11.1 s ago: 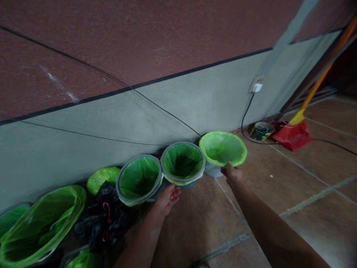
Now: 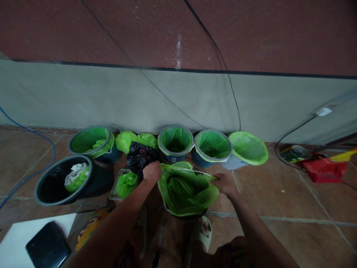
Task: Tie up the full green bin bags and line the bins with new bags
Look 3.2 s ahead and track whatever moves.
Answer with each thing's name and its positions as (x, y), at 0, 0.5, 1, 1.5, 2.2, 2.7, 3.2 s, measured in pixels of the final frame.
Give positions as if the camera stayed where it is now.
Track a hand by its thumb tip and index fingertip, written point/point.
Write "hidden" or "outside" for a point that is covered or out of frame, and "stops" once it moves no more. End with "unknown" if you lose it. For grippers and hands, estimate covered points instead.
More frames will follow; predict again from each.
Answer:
left hand: (160, 166)/(159, 168) (168, 197)/(162, 190) (166, 210)/(163, 214) (165, 186)/(164, 189) (184, 155)/(183, 156) (188, 148)/(187, 151) (191, 176)/(191, 180)
right hand: (211, 182)/(211, 181) (198, 171)/(201, 165) (202, 165)/(200, 166) (205, 158)/(203, 161) (199, 159)/(198, 163) (173, 176)/(177, 178) (189, 159)/(188, 165)

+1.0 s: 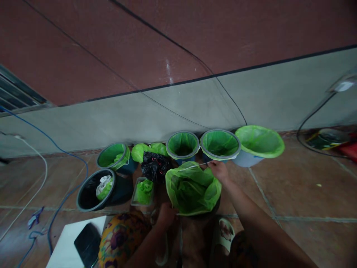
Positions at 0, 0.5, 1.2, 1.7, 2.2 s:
left hand: (179, 210)/(177, 213) (169, 182)/(169, 185) (184, 155)/(185, 156) (187, 148)/(188, 152) (196, 174)/(196, 178)
right hand: (208, 163)/(206, 165) (207, 156)/(206, 159) (199, 157)/(200, 161) (179, 176)/(183, 177) (190, 159)/(192, 164)

